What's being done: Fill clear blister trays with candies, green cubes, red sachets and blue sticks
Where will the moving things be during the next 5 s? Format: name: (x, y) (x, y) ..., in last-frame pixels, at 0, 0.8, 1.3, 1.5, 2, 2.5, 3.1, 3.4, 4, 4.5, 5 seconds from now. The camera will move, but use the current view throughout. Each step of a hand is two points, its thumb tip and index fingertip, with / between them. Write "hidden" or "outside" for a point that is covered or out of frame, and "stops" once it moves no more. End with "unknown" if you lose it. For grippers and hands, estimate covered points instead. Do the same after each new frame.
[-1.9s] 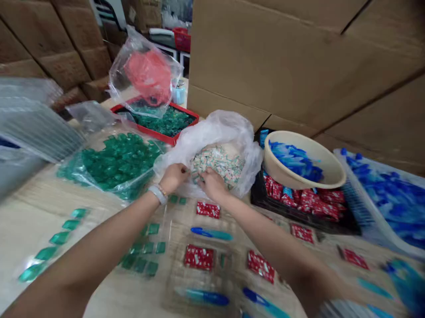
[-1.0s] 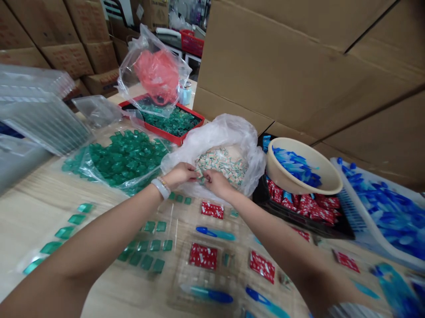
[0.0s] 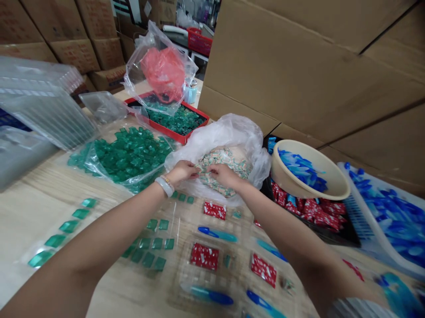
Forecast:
small bunch of white-green wrapped candies: hidden hidden hidden hidden hidden (201, 168) (203, 168) (204, 171) (219, 173) (311, 208) outside
small bunch of white-green wrapped candies: hidden hidden hidden hidden hidden (218, 165) (213, 181) (213, 181) (208, 171) (284, 200) outside
left hand: (202, 170)/(199, 170) (202, 171)/(199, 171) (203, 170)/(202, 170) (204, 168)/(201, 169) (205, 166)/(203, 167) (207, 167)/(204, 168) (205, 171)/(205, 169) (206, 175)/(208, 174) (212, 177)/(212, 177) (284, 193)/(270, 192) (412, 288)/(403, 280)
right hand: (210, 176)/(205, 176) (210, 182)/(203, 180) (212, 181)/(209, 182) (207, 176)/(204, 176) (216, 173)/(211, 173) (217, 171)/(213, 169) (214, 185)/(212, 181) (213, 185)/(211, 182) (217, 181)/(215, 180) (312, 214)/(305, 215) outside

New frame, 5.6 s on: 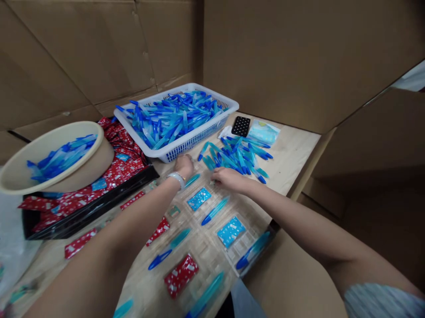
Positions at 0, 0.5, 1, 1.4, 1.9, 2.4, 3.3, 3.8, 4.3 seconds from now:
small bunch of white-green wrapped candies: (189, 160) (185, 159) (185, 161) (185, 170) stops
left hand: (192, 162)/(194, 161) (189, 163)/(190, 161) (190, 170)/(192, 165) outside outside outside outside outside outside
right hand: (217, 183)/(214, 186) (219, 182)/(216, 182) (211, 182)/(211, 185) (43, 248)/(44, 256) outside outside/(0, 229) outside outside outside

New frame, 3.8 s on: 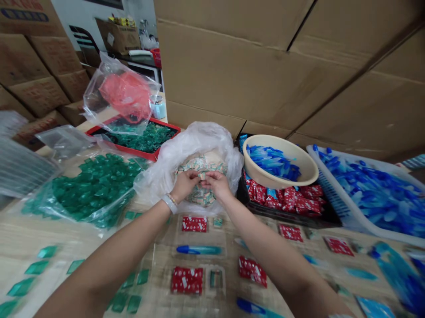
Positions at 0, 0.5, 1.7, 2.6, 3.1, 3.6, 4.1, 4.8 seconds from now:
left hand: (200, 178)/(201, 177) (201, 183)/(201, 184) (191, 184)/(191, 184) (189, 189)/(196, 190) (188, 191)/(189, 192) (195, 180)/(197, 179) (192, 188)/(198, 187) (195, 186)/(196, 183)
right hand: (202, 175)/(206, 176) (204, 182)/(203, 180) (204, 191)/(198, 191) (199, 192)/(193, 183) (208, 193)/(203, 191) (205, 190)/(199, 186) (206, 194)/(199, 191) (208, 195)/(202, 192)

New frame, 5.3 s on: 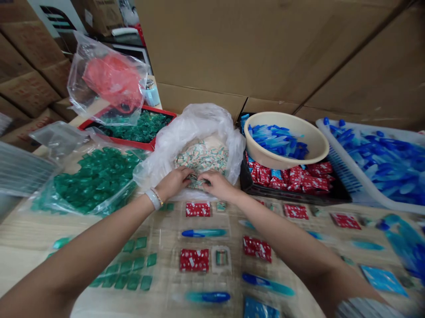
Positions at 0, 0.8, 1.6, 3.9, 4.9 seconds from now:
small bunch of white-green wrapped candies: hidden hidden (190, 167) (261, 200) (345, 300)
small bunch of white-green wrapped candies: hidden hidden (200, 172) outside outside
left hand: (191, 180)/(195, 175) (194, 177)/(195, 174) (195, 165)/(192, 165) (334, 255)/(322, 248) outside
right hand: (202, 185)/(196, 182) (205, 181)/(199, 178) (200, 176)/(194, 172) (370, 308)/(356, 286) outside

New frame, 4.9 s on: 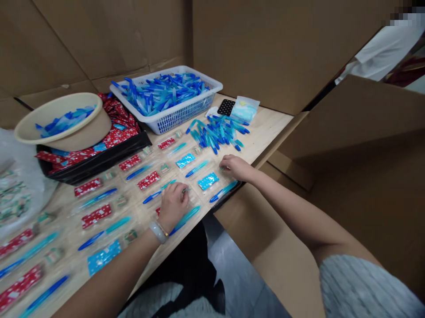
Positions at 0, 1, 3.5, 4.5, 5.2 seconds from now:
clear strip of green cubes: outside outside outside outside (47, 249)
small bunch of white-green wrapped candies: (223, 166) (218, 177) stops
right hand: (226, 169)/(220, 169) (191, 194)/(188, 193) unknown

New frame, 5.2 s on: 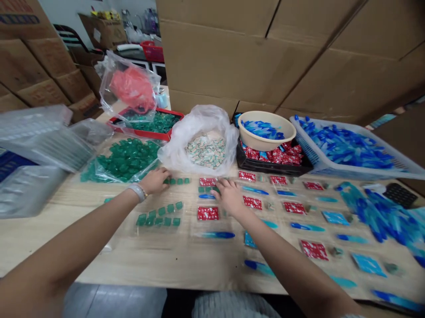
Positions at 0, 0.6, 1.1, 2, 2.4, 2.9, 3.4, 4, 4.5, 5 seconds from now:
clear blister tray with red sachet and blue stick: (212, 222) (212, 222) (212, 222) (212, 222) (212, 222) (212, 222) (211, 228) (218, 196) (216, 181) (216, 180)
clear strip of green cubes: (176, 181) (212, 191) (216, 225) (212, 228) (210, 227) (210, 225) (208, 229) (215, 199) (212, 183) (213, 183)
left hand: (168, 185)/(173, 175) (189, 190)/(196, 180) (214, 258)/(221, 239) (211, 261)/(222, 246) (203, 262)/(220, 246) (206, 255)/(221, 241) (197, 252)/(191, 238) (207, 201)/(200, 192) (204, 178)/(199, 175) (200, 177)/(198, 171)
right hand: (213, 192)/(214, 184) (228, 179)/(215, 184) (240, 241)/(234, 217) (231, 223)/(228, 213) (226, 223)/(228, 223) (230, 220)/(229, 215) (228, 222)/(229, 223) (240, 196)/(237, 185) (232, 180)/(234, 180) (239, 172)/(232, 170)

